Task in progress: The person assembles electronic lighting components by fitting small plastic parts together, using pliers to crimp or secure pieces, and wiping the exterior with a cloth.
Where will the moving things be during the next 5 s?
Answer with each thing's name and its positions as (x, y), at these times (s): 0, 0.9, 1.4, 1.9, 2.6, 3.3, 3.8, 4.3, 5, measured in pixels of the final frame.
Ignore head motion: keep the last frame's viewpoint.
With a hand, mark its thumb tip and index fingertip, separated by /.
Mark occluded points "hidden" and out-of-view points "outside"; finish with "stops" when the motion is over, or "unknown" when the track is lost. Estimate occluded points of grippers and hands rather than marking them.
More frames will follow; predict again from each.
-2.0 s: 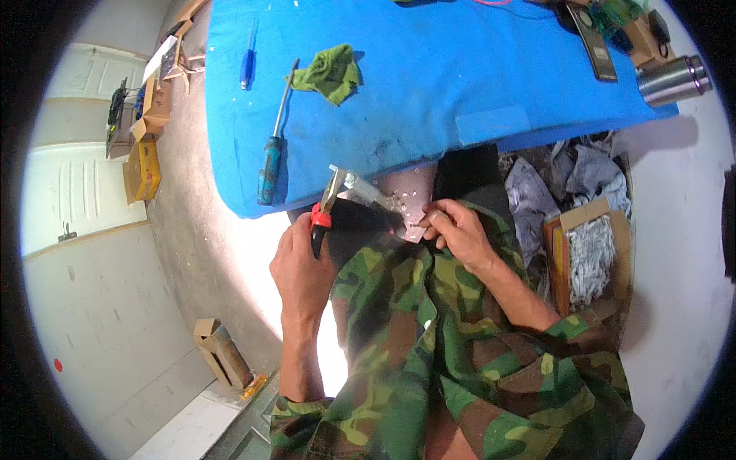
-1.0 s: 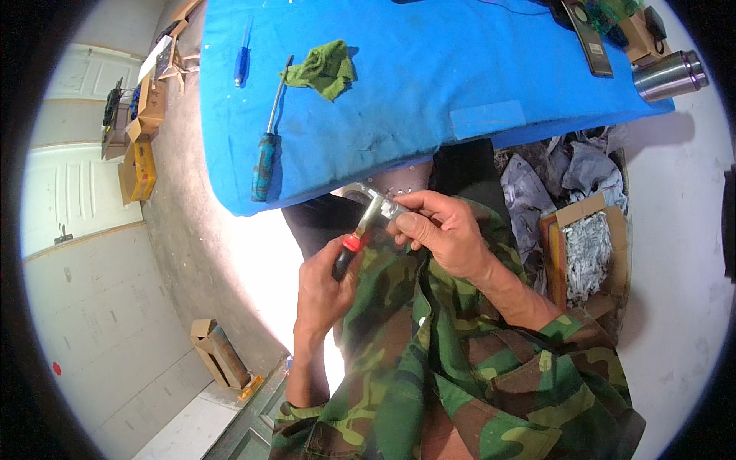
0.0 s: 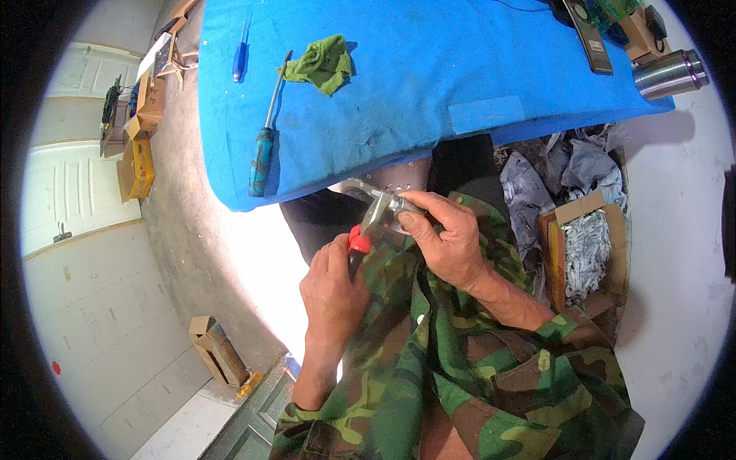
red and black pliers: (360, 239) (356, 251) (356, 255) (358, 252) (367, 248) (366, 246) (366, 247) (363, 247) (348, 238)
small metal and plastic component: (403, 205) (398, 219) (390, 226) (396, 216) (409, 202) (402, 208) (401, 211) (403, 208) (414, 203)
right hand: (403, 217)/(403, 195) (399, 231)/(399, 205) (394, 236)/(396, 210) (397, 227)/(397, 202) (420, 201)/(406, 199) (407, 209)/(397, 205) (405, 211)/(396, 209) (410, 207)/(397, 205) (406, 215)/(404, 195)

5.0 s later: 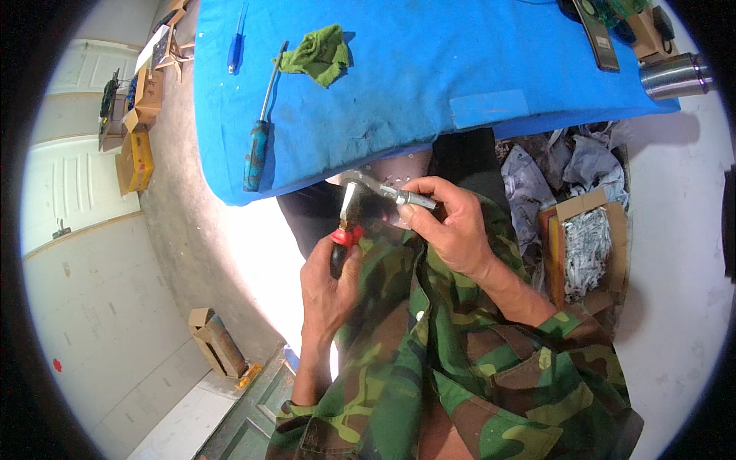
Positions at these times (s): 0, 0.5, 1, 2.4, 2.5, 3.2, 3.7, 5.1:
red and black pliers: (344, 233) (338, 223) (250, 147) (230, 128) (228, 129) stops
small metal and plastic component: (413, 199) (413, 191) (446, 164) (464, 75) (464, 74) (482, 63) (477, 58) (461, 76)
left hand: (356, 248)/(350, 236) (346, 242)/(339, 229) (251, 159)/(246, 160) (229, 138)/(218, 134) (229, 139)/(217, 134) (255, 252)/(245, 248) (226, 282)/(223, 276) (278, 170)/(248, 157)
right hand: (404, 212)/(402, 190) (404, 205)/(401, 188) (439, 172)/(437, 154) (457, 75)/(461, 61) (458, 74)/(462, 60) (473, 64)/(477, 51) (468, 59)/(473, 47) (459, 83)/(460, 67)

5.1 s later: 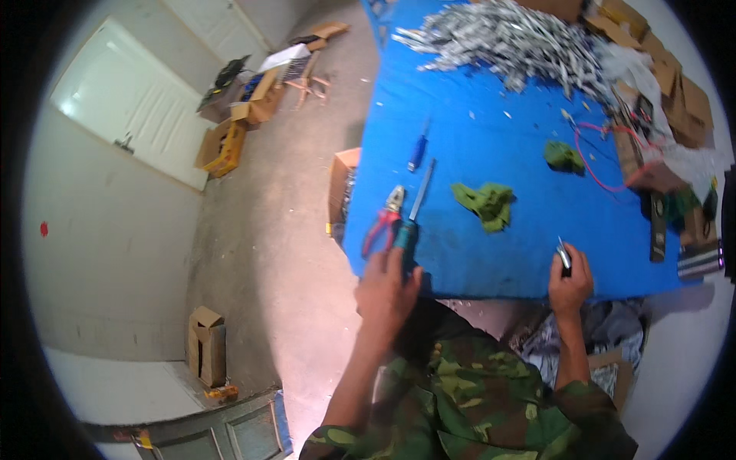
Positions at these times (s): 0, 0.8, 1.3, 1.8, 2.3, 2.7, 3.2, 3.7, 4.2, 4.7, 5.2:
small metal and plastic component: (563, 254) (568, 258) (503, 276) (480, 297) (475, 305) (474, 303) (470, 303) (469, 302) (468, 305) (466, 310) (462, 319)
large teal-handled screwdriver: (409, 223) (392, 279) (412, 321) (393, 342) (379, 354) (385, 354) (387, 355) (390, 357) (391, 355) (371, 336) (363, 318)
left hand: (418, 272)/(400, 250) (353, 304)/(345, 285) (349, 342)/(344, 314) (402, 345)/(393, 317) (391, 337)/(390, 339) (396, 335)/(395, 335) (398, 336)/(397, 336) (402, 336)/(401, 338) (405, 334)/(403, 337) (386, 320)/(388, 325) (382, 310)/(383, 315)
right hand: (560, 259)/(566, 247) (560, 258)/(565, 247) (499, 282)/(494, 268) (474, 303)/(467, 290) (465, 313)/(466, 298) (464, 311)/(465, 297) (459, 309)/(462, 296) (458, 308)/(462, 294) (456, 310)/(461, 296) (457, 319)/(456, 305) (456, 327)/(450, 318)

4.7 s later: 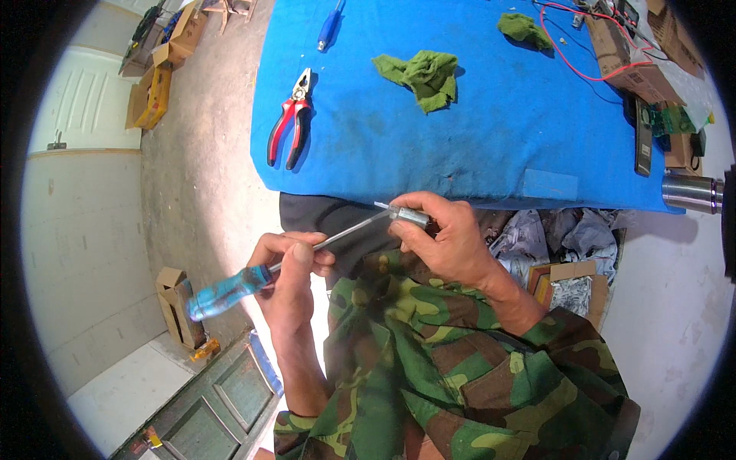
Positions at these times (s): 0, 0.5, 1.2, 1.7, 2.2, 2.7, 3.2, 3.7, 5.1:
small metal and plastic component: (407, 215) (404, 227) (389, 254) (386, 248) (385, 250) (387, 249) (389, 242) (418, 227) (455, 184)
large teal-handled screwdriver: (271, 269) (264, 245) (298, 257) (270, 274) (274, 270) (275, 268) (266, 273) (278, 282) (337, 246)
left hand: (297, 242)/(304, 247) (292, 228)/(300, 234) (317, 245)/(320, 253) (289, 260)/(293, 264) (294, 255)/(298, 262) (290, 256)/(296, 265) (282, 261)/(288, 269) (301, 268)/(305, 268) (372, 224)/(370, 219)
right hand: (396, 227)/(394, 209) (397, 238)/(388, 226) (383, 264)/(372, 255) (382, 259)/(371, 248) (381, 261)/(370, 253) (381, 260)/(371, 252) (384, 254)/(376, 237) (412, 236)/(411, 214) (459, 193)/(459, 175)

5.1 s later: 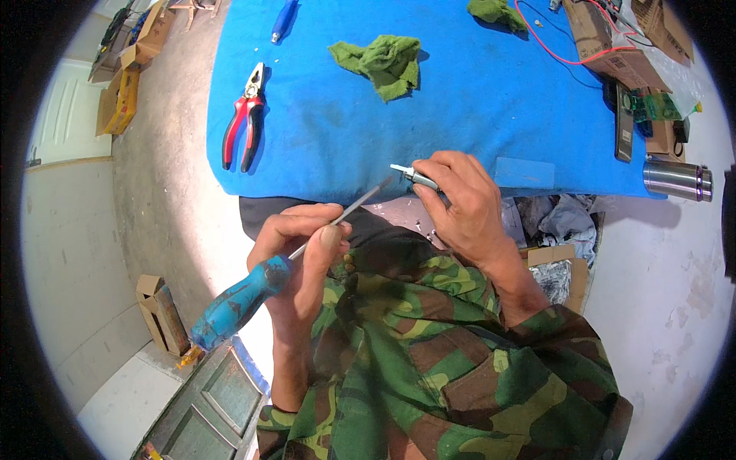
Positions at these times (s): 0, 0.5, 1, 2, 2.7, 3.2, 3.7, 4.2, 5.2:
red and black pliers: (248, 108) (248, 108) (248, 108) (248, 108) (247, 122) (197, 134) (311, 140) (310, 137) (324, 136)
small metal and plastic component: (420, 177) (421, 180) (422, 179) (438, 93) (392, 37) (391, 45) (379, 58) (375, 65) (371, 68)
large teal-handled screwdriver: (289, 258) (305, 251) (306, 255) (336, 116) (340, 108) stops
left hand: (328, 228)/(326, 222) (344, 224)/(338, 216) (340, 224)/(336, 217) (310, 108)/(322, 91) (265, 139)/(232, 122) (179, 152)/(218, 123) (335, 158)/(321, 141) (326, 152)/(302, 127) (340, 155)/(324, 138)
right hand: (424, 186)/(423, 167) (422, 184)/(420, 170) (421, 190)/(423, 164) (451, 90)/(424, 86) (401, 43)/(378, 43) (405, 39)/(373, 45) (394, 50)/(364, 62) (391, 56)/(358, 65) (373, 81)/(354, 59)

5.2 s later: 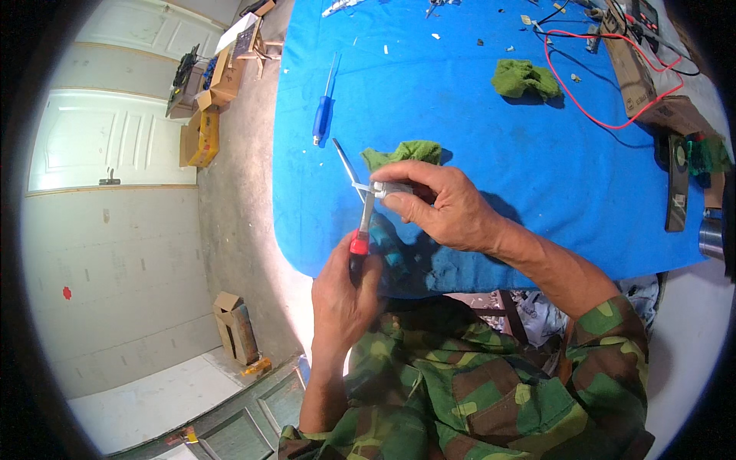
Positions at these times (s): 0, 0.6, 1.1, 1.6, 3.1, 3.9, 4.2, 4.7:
red and black pliers: (360, 242) (364, 247) (363, 253) (363, 256) (355, 263) (355, 267) (348, 267) (353, 274)
small metal and plastic component: (389, 189) (389, 192) (384, 204) (390, 213) (376, 209) (377, 214) (376, 215) (386, 217)
left hand: (372, 259)/(362, 241) (377, 263)/(366, 252) (374, 265)/(359, 245) (373, 267)/(355, 243) (364, 272)/(345, 251) (361, 273)/(346, 257) (359, 273)/(344, 258) (363, 281)/(352, 268)
right hand: (389, 203)/(374, 179) (391, 203)/(375, 183) (390, 202)/(379, 196) (397, 207)/(389, 204) (384, 215)/(374, 198) (384, 226)/(374, 208) (383, 233)/(377, 209) (394, 228)/(386, 211)

